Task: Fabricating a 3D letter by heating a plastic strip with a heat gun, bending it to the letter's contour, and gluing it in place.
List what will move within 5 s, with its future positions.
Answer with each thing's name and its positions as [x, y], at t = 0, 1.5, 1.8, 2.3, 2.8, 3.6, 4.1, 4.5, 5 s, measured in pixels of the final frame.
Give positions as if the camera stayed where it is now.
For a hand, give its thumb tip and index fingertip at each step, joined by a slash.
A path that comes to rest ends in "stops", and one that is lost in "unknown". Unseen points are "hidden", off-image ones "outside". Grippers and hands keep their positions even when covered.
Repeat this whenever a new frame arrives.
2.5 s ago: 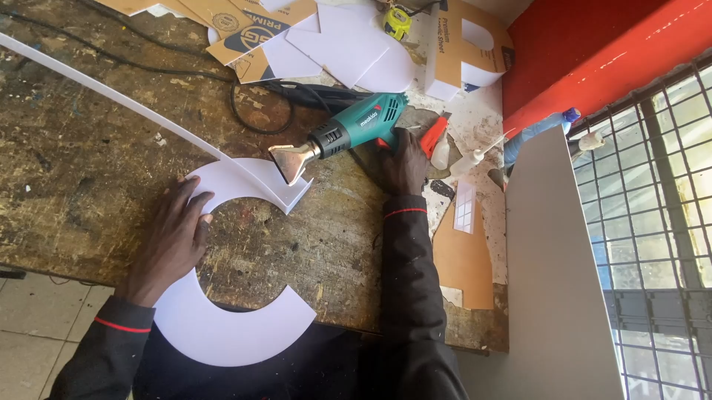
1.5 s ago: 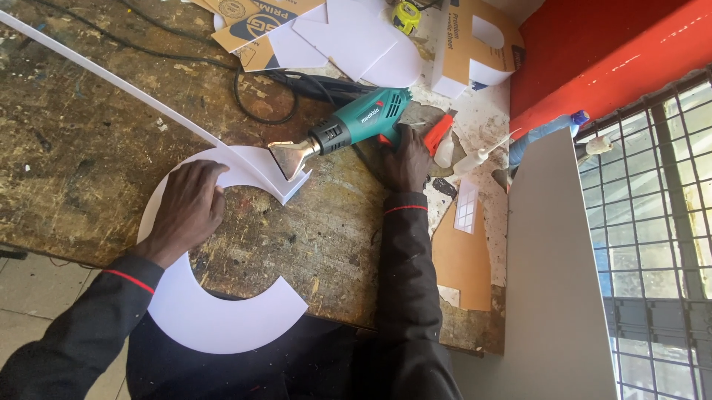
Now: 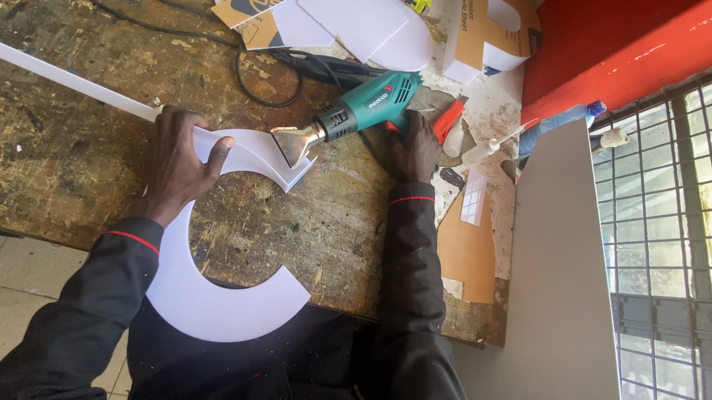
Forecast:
teal heat gun: [367, 107] [368, 98] [391, 77] [387, 66] [359, 76] [350, 66] [354, 66] [351, 76] [348, 75]
white plastic letter C: [174, 242] [168, 200] [168, 200] [168, 200] [168, 200] [131, 229] [109, 193] [132, 213] [164, 250]
long white plastic strip: [139, 109] [154, 111] [154, 111] [154, 111] [154, 111] [72, 82] [105, 91] [124, 100] [121, 104]
left hand: [231, 141]/[205, 125] [370, 131]/[407, 96] [360, 116]/[400, 64] [353, 105]/[379, 40] [292, 92]/[297, 61] [202, 143]/[203, 134] [227, 158]/[235, 153] [223, 174]/[231, 167] [241, 180]/[252, 160]
right hand: [388, 132]/[405, 114] [399, 139]/[413, 108] [407, 117]/[414, 80] [401, 79]/[422, 58] [405, 50]/[398, 45] [358, 13]/[377, 25] [366, 17]/[380, 28] [362, 27]/[377, 32] [359, 28]/[373, 33]

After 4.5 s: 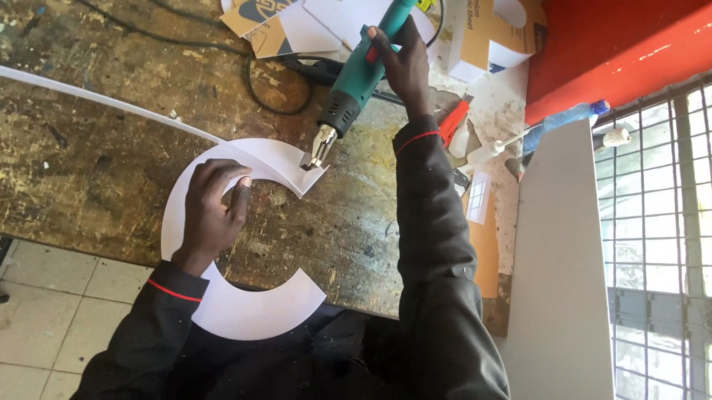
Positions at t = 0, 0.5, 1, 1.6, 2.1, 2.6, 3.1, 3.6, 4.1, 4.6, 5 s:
teal heat gun: [359, 78] [347, 80] [344, 82] [352, 81] [357, 84] [355, 84] [351, 83] [359, 80] [355, 81] [376, 63] [409, 103]
white plastic letter C: [175, 228] [193, 253] [191, 249] [188, 244] [187, 236] [208, 227] [207, 227] [210, 232] [210, 235] [207, 248] [207, 248]
long white plastic strip: [150, 114] [139, 112] [139, 125] [143, 116] [128, 123] [126, 182] [127, 190] [127, 189] [123, 189] [125, 193] [128, 195]
left hand: [242, 179]/[249, 172] [254, 180]/[264, 161] [248, 172]/[257, 170] [256, 173]/[255, 153] [231, 154]/[211, 142] [233, 158]/[217, 163] [233, 161]/[217, 160] [230, 167]/[208, 168] [216, 181]/[206, 169] [234, 198]/[208, 163] [233, 198]/[209, 165]
right hand: [370, 32]/[384, 34] [368, 33]/[381, 35] [366, 34]/[380, 35] [366, 34]/[382, 37] [367, 31]/[387, 37] [365, 31]/[389, 39] [365, 29]/[389, 34] [371, 34]/[397, 37] [358, 48]/[423, 10] [440, 37]/[433, 41] [377, 79]/[373, 79]

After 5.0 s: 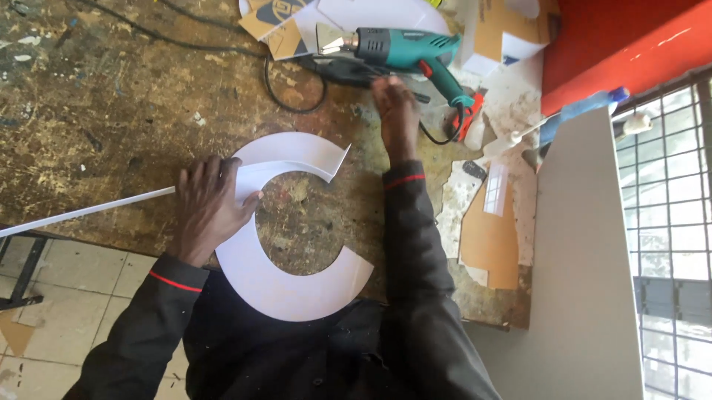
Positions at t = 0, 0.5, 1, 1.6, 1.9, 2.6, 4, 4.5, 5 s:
white plastic letter C: [239, 239] [218, 244] [218, 244] [221, 245] stops
long white plastic strip: [161, 192] [184, 168] [201, 156] [221, 151] [225, 154] [226, 153] [226, 152] [230, 154] [235, 154]
left hand: [257, 195]/[235, 162] [261, 190]/[259, 159] [264, 179]/[275, 154] [302, 177]/[296, 161] [305, 175]/[298, 158] [309, 178]/[293, 174] [315, 180]/[293, 174] stops
right hand: [393, 76]/[389, 76] [343, 205]/[347, 188] [347, 205]/[354, 192] [346, 205]/[354, 192] [324, 209]/[355, 179] [331, 205]/[343, 189] [326, 194]/[343, 185] [314, 189]/[333, 169] [315, 180]/[316, 156]

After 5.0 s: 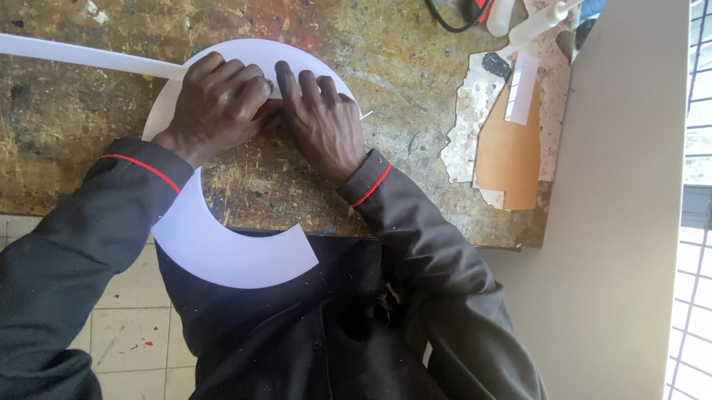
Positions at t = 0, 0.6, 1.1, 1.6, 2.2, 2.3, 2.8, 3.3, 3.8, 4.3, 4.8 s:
white plastic letter C: [187, 200] [187, 193] [185, 194] [187, 191] [191, 181] [196, 177] [202, 155] stops
small white glue bottle: [501, 17] [501, 17] outside [517, 4] [361, 66] [361, 67] [358, 63] [365, 67] [368, 71] [368, 67] [356, 71]
left hand: [293, 94]/[255, 97] [278, 101]/[261, 93] [284, 103]/[256, 93] [286, 104]/[259, 95] [267, 127]/[261, 114] [268, 130]/[262, 118] [274, 114]/[257, 111] [274, 118]/[260, 107] stops
right hand: [290, 99]/[286, 63] [298, 158]/[293, 83] [474, 17]/outside [503, 6]/outside [352, 68]/[352, 45] [351, 72]/[352, 51] [352, 63]/[346, 62] [357, 67]/[350, 64] [357, 75]/[350, 66] [360, 69]/[353, 63] [345, 73]/[344, 64]

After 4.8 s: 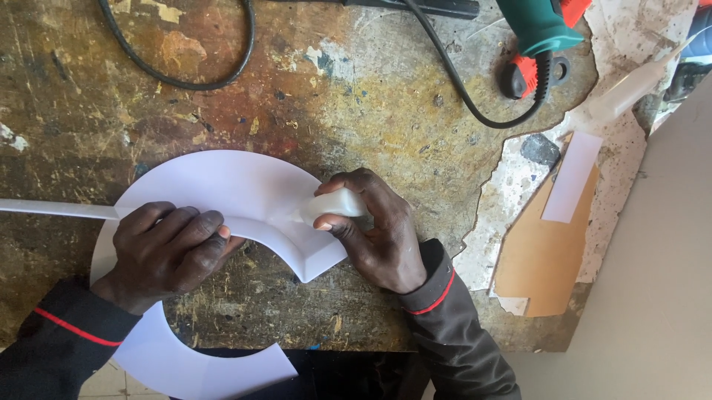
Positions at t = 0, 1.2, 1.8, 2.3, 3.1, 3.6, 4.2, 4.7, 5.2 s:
white plastic letter C: [145, 324] [130, 338] [147, 325] [136, 336] [134, 332] [136, 334] [136, 338] [136, 336] [134, 343]
long white plastic strip: [107, 212] [21, 216] outside [36, 212] [49, 209] [51, 208] [46, 214] [41, 211] [28, 215]
small white glue bottle: [337, 206] [427, 145] stops
dark brown spray bottle: hidden outside outside [71, 145] [381, 334] [400, 263] [388, 309] [382, 299] [358, 302]
left hand: [245, 231]/[221, 237] [244, 220]/[228, 233] [227, 212]/[219, 222] [250, 223]/[226, 232] [246, 219]/[225, 224] stops
right hand: [320, 217]/[323, 192] [420, 218]/[439, 187] outside [418, 341]/[404, 283] [406, 311]/[392, 253] [431, 216]/[385, 208] [411, 244]/[366, 266] [413, 251]/[367, 270] [385, 249]/[343, 279]

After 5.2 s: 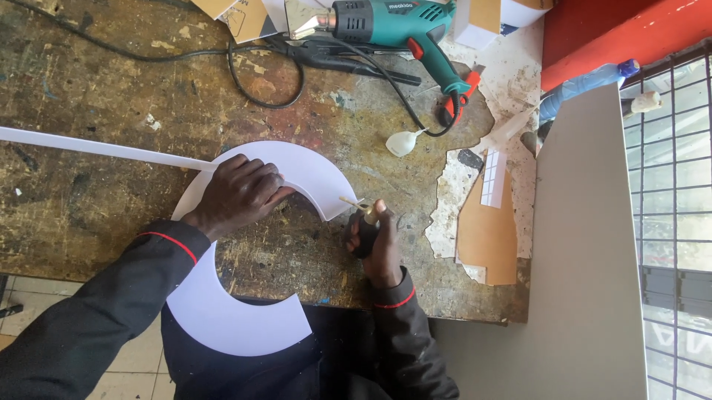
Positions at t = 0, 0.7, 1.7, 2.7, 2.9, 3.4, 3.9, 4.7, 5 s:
long white plastic strip: [167, 159] [153, 157] [168, 162] [207, 167] stops
dark brown spray bottle: [366, 231] [377, 223] [398, 196] stops
left hand: [288, 189]/[278, 183] [289, 188]/[276, 185] [292, 189]/[275, 190] [295, 178]/[277, 185] [300, 183]/[281, 183] [301, 186]/[281, 182] [298, 178]/[275, 187] [294, 181]/[276, 187] [295, 185]/[277, 186]
right hand: [382, 198]/[352, 231] [388, 194]/[364, 223] [300, 168]/[281, 150] [326, 212]/[325, 205] [327, 221]/[326, 207] [330, 220]/[320, 208] [327, 221]/[319, 207] [323, 226]/[316, 207] [317, 210]/[284, 204]

